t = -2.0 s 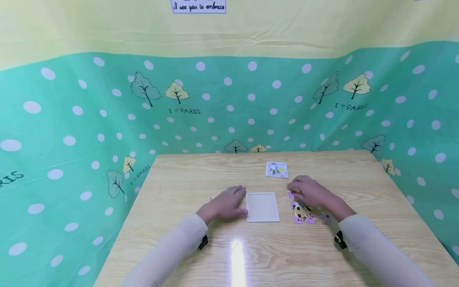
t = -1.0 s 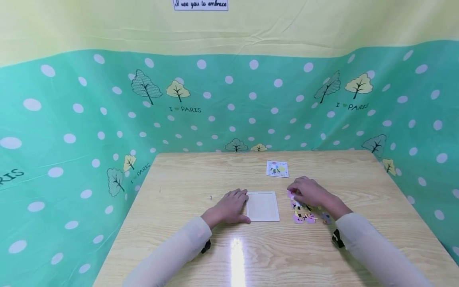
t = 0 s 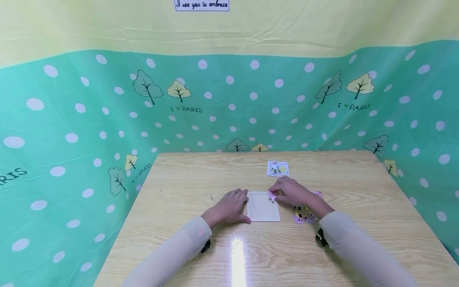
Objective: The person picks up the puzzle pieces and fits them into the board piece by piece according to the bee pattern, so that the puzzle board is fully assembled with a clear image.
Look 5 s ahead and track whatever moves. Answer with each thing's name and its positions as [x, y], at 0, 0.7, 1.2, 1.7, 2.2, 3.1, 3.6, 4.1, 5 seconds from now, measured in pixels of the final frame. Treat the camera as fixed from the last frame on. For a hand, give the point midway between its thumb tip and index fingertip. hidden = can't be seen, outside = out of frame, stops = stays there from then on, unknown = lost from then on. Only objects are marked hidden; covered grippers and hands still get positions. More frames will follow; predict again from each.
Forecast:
pink corner puzzle piece with red flower: [272, 197] [257, 200] [253, 199] stops
pink edge puzzle piece: hidden [305, 194] [305, 194] [305, 194] [305, 194] [305, 194] [305, 194] [304, 194] [286, 192]
right hand: [270, 197] [254, 200] [250, 200] [251, 201] [254, 198] [286, 192] [299, 194] [303, 195] [285, 193]

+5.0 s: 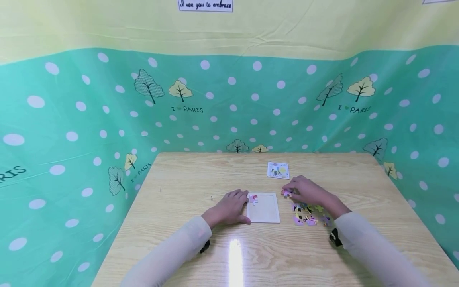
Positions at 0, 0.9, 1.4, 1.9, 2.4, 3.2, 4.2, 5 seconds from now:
pink edge puzzle piece: [286, 193] [265, 198] stops
right hand: [285, 194] [264, 200] [259, 201] [257, 201] [258, 199] [284, 194] [311, 193] [316, 198]

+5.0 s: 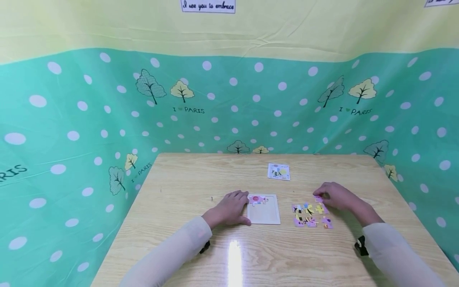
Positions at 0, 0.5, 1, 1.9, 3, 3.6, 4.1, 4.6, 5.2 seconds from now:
pink corner puzzle piece with yellow tab: [318, 199] [317, 199] [306, 195] [281, 199] [271, 200] stops
right hand: [316, 200] [315, 199] [303, 195] [278, 200] [267, 202] [268, 203] [269, 201] [280, 202] [291, 206]

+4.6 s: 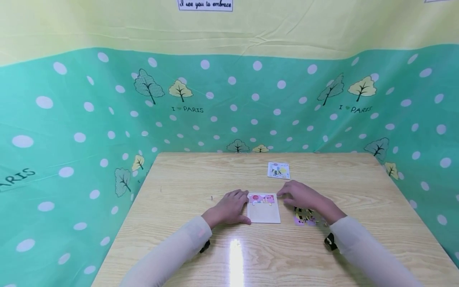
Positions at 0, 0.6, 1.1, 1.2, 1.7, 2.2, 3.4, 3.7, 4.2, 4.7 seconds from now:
puzzle piece with black bee tail: [298, 209] [298, 209] [297, 209] [297, 209] [297, 209] [292, 205] [262, 208] [258, 207] stops
right hand: [279, 201] [291, 205] [296, 209] [296, 210] [295, 210] [289, 207] [259, 209] [255, 208] [252, 210] [251, 208]

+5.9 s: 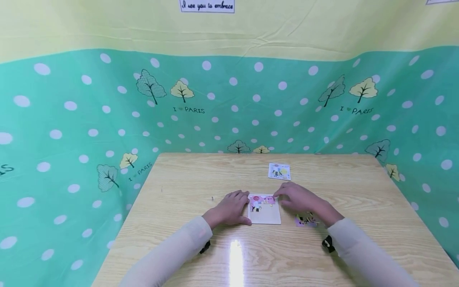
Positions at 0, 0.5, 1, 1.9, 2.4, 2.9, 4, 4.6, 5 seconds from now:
yellow and black striped puzzle piece: hidden hidden [309, 209] [309, 208] [307, 206] [292, 204] [269, 208] [264, 209] [264, 208]
right hand: [276, 202] [291, 202] [302, 204] [306, 212] [304, 208] [290, 206] [267, 208] [262, 209] [261, 209]

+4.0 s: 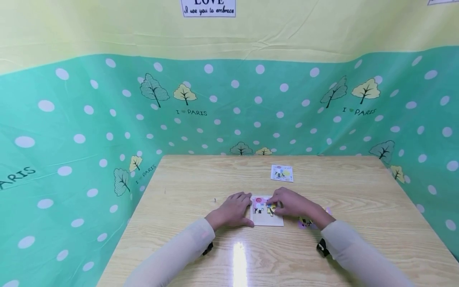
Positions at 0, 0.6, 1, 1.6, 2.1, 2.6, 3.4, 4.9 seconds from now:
right hand: [269, 210] [264, 211] [263, 210] [263, 212] [271, 204] [286, 203] [308, 204] [320, 210]

